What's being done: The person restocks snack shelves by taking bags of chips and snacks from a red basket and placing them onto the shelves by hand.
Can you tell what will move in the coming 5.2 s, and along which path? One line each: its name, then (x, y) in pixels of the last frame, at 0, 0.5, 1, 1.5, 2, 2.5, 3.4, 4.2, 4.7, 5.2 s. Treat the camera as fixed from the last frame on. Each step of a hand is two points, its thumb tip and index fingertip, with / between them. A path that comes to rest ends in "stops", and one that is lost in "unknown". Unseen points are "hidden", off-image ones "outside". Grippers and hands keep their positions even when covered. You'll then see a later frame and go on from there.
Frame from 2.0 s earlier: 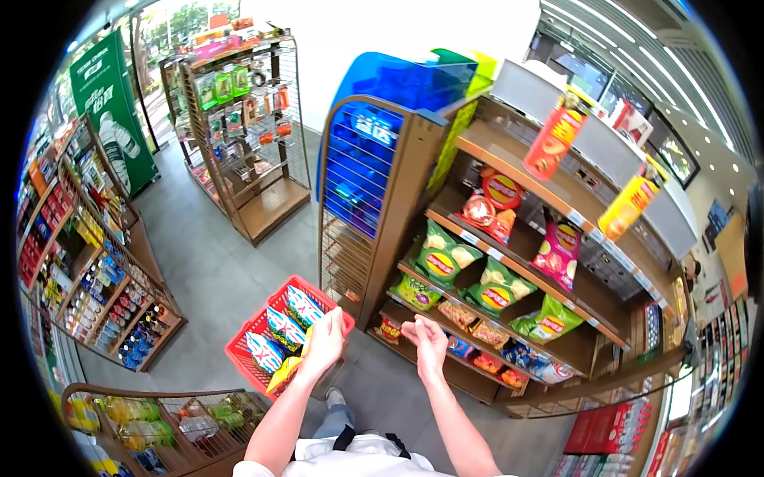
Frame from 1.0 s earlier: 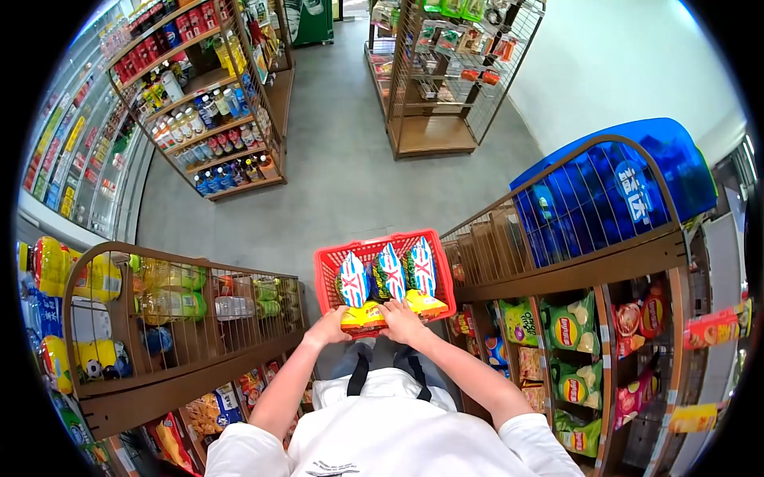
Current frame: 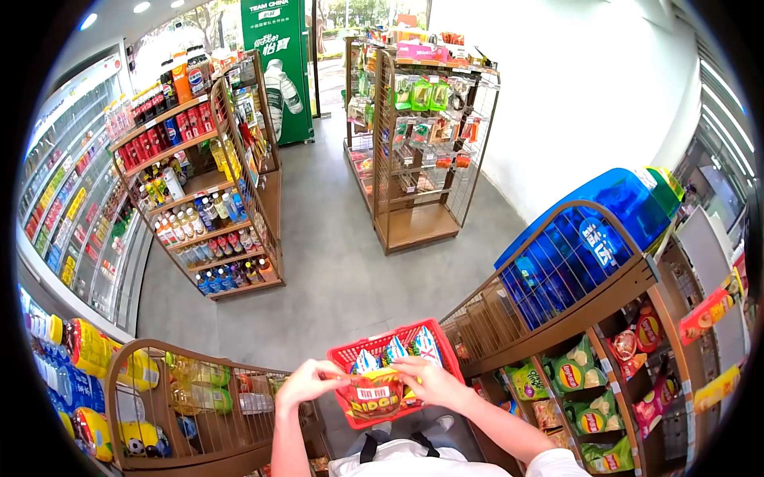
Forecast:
red Ridge potato chip bag: (374, 395) (404, 293) (465, 305) (520, 351) (555, 400) (581, 454) outside outside (481, 465) (477, 450)
left hand: (346, 384)/(349, 378) (375, 318)/(371, 276) (445, 331)/(446, 303) (493, 363)/(495, 354) (532, 410)/(534, 399) (566, 443)/(565, 441) outside outside (472, 468)/(482, 461) (472, 447)/(480, 444)
right hand: (403, 377)/(395, 366) (446, 264)/(444, 263) (529, 250)/(514, 253) (508, 394)/(526, 369) (538, 433)/(556, 419) outside/(579, 469) outside outside outside/(489, 472) (471, 457)/(482, 455)

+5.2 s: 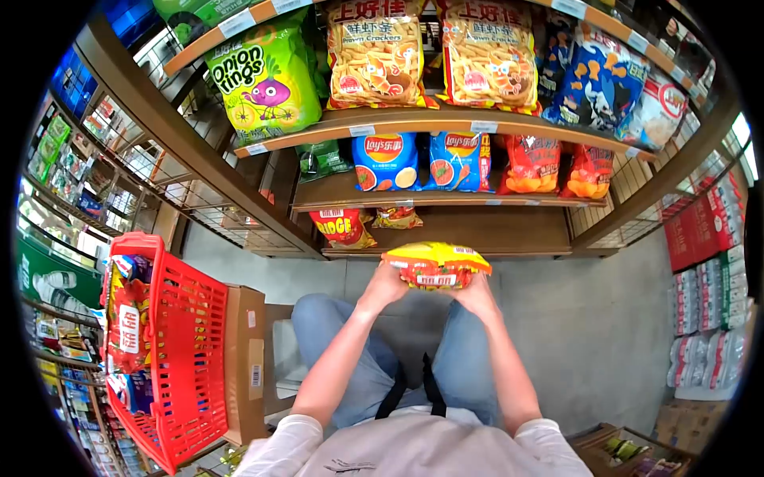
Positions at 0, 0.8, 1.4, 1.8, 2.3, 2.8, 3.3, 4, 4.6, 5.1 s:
red Ridge potato chip bag: (436, 267) (401, 230) (393, 227) (392, 223) (397, 226) (395, 225) stops
left hand: (417, 275)/(420, 257) (394, 232)/(386, 223) (389, 229)/(382, 224) (382, 213)/(376, 212) (386, 205)/(377, 213) (391, 228)/(373, 225) (361, 246)/(361, 248) (385, 262)/(384, 261) (258, 136)/(312, 197) unknown
right hand: (441, 288)/(451, 263) (414, 246)/(416, 233) (400, 240)/(410, 210) (401, 215)/(404, 208) (405, 207)/(406, 202) (418, 214)/(422, 212) (412, 228)/(404, 229) (427, 227)/(428, 248) (652, 44)/(644, 119) unknown

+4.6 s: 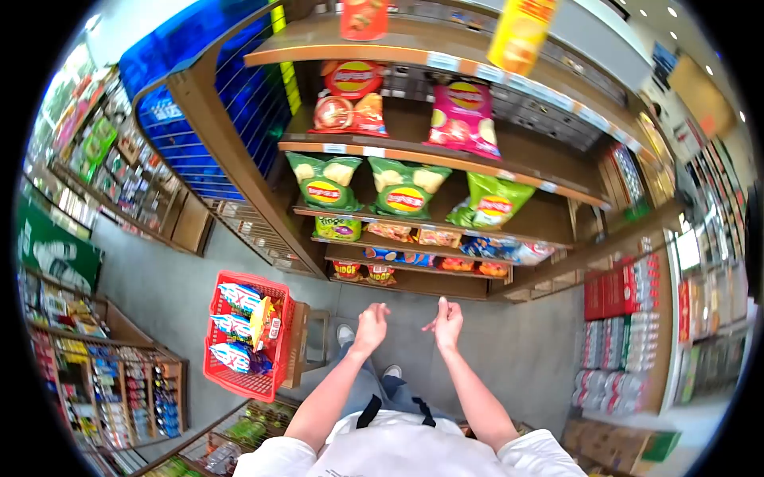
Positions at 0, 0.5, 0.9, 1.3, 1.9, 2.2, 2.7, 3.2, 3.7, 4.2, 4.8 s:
red Ridge potato chip bag: (266, 323) (266, 323) (266, 323) (266, 321) (274, 325) (268, 324) (248, 325) (188, 293) (206, 265) (239, 253) (386, 266)
left hand: (383, 305)/(386, 311) (318, 336)/(330, 358) (253, 345)/(258, 349) (255, 349)/(240, 341) (255, 351)/(254, 349) (248, 353)/(248, 353) (213, 355)/(215, 353) (139, 340)/(123, 300) (183, 317)/(181, 289) (207, 307)/(207, 278) (357, 323)/(362, 283)
right hand: (444, 297)/(440, 306) (426, 304)/(420, 325) (330, 303)/(338, 318) (280, 335)/(277, 316) (273, 305)/(265, 302) (271, 308)/(266, 305) (244, 303)/(235, 303) (149, 252)/(152, 252) (158, 196)/(167, 202) (214, 300)/(229, 255) (390, 317)/(407, 285)

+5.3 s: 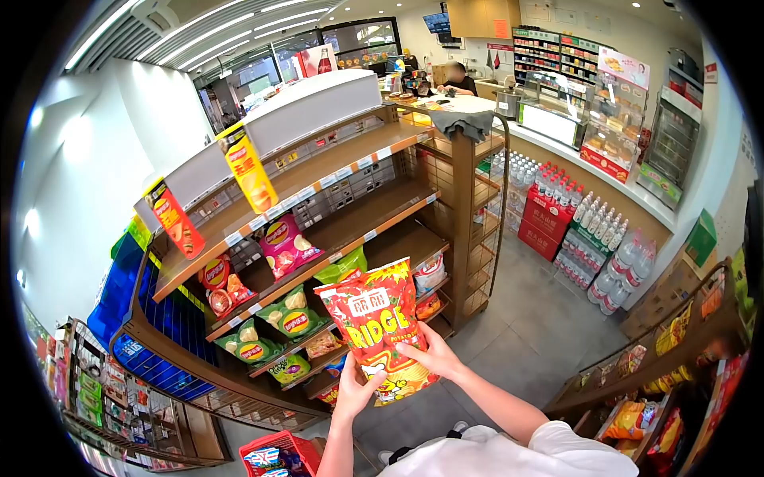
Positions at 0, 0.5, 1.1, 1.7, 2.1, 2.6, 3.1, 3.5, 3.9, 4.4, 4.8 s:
red Ridge potato chip bag: (380, 332) (411, 327) (426, 344) (419, 344) (404, 342) (399, 362) (391, 363) (386, 365) stops
left hand: (386, 371)/(369, 345) (422, 358)/(406, 339) (426, 360)/(424, 347) (410, 362)/(408, 346) (402, 361)/(395, 345) (397, 374)/(392, 363) (383, 370)/(379, 364) (376, 367)/(374, 368) (371, 370)/(371, 372) (366, 363)/(369, 366) (362, 368)/(364, 368)

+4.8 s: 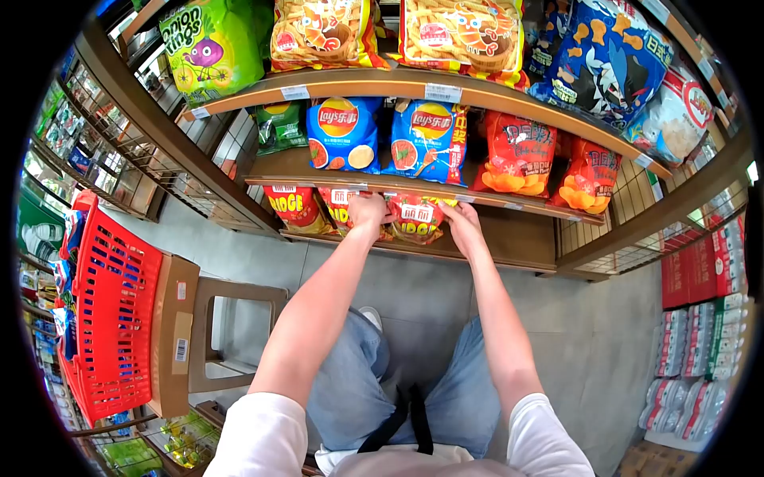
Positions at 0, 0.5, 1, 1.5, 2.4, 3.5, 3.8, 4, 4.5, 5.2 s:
left hand: (378, 195)/(382, 198) (386, 208)/(384, 219) (416, 244)/(405, 244) (400, 285)/(396, 290) unknown
right hand: (443, 202)/(439, 195) (451, 208)/(459, 196) (459, 243)/(462, 237) (475, 256)/(475, 266) unknown

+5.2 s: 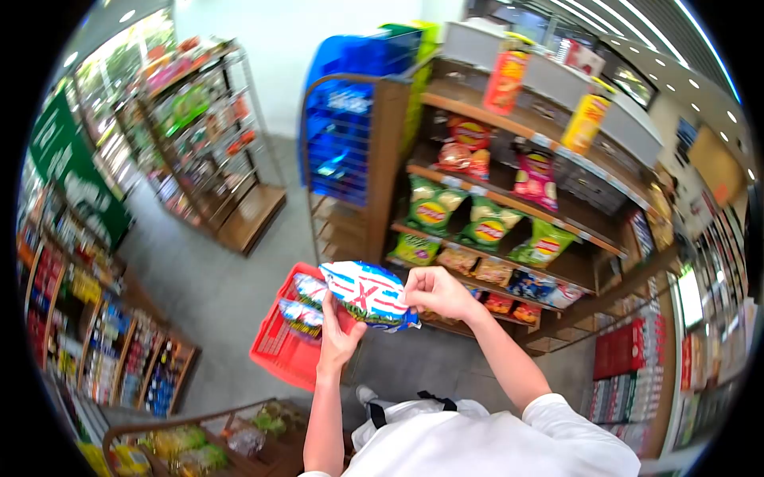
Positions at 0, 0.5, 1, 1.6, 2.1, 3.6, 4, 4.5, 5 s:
blue snack bag with striped top: (369, 297) (568, 348) (616, 395) (612, 383) (592, 361) (542, 336) (501, 334) (491, 337) (488, 326)
left hand: (367, 324)/(331, 288) (560, 370)/(558, 338) (604, 409)/(612, 367) (608, 373)/(602, 359) (593, 356)/(584, 340) (535, 337)/(528, 326) (498, 333)/(494, 322) (484, 339)/(484, 330) (484, 322)/(483, 318)
right hand: (402, 297)/(406, 298) (596, 356)/(596, 353) (639, 394)/(638, 391) (625, 395)/(640, 378) (598, 362)/(603, 351) (552, 336)/(553, 331) (515, 338)/(516, 324) (500, 342)/(500, 332) (497, 322)/(497, 319)

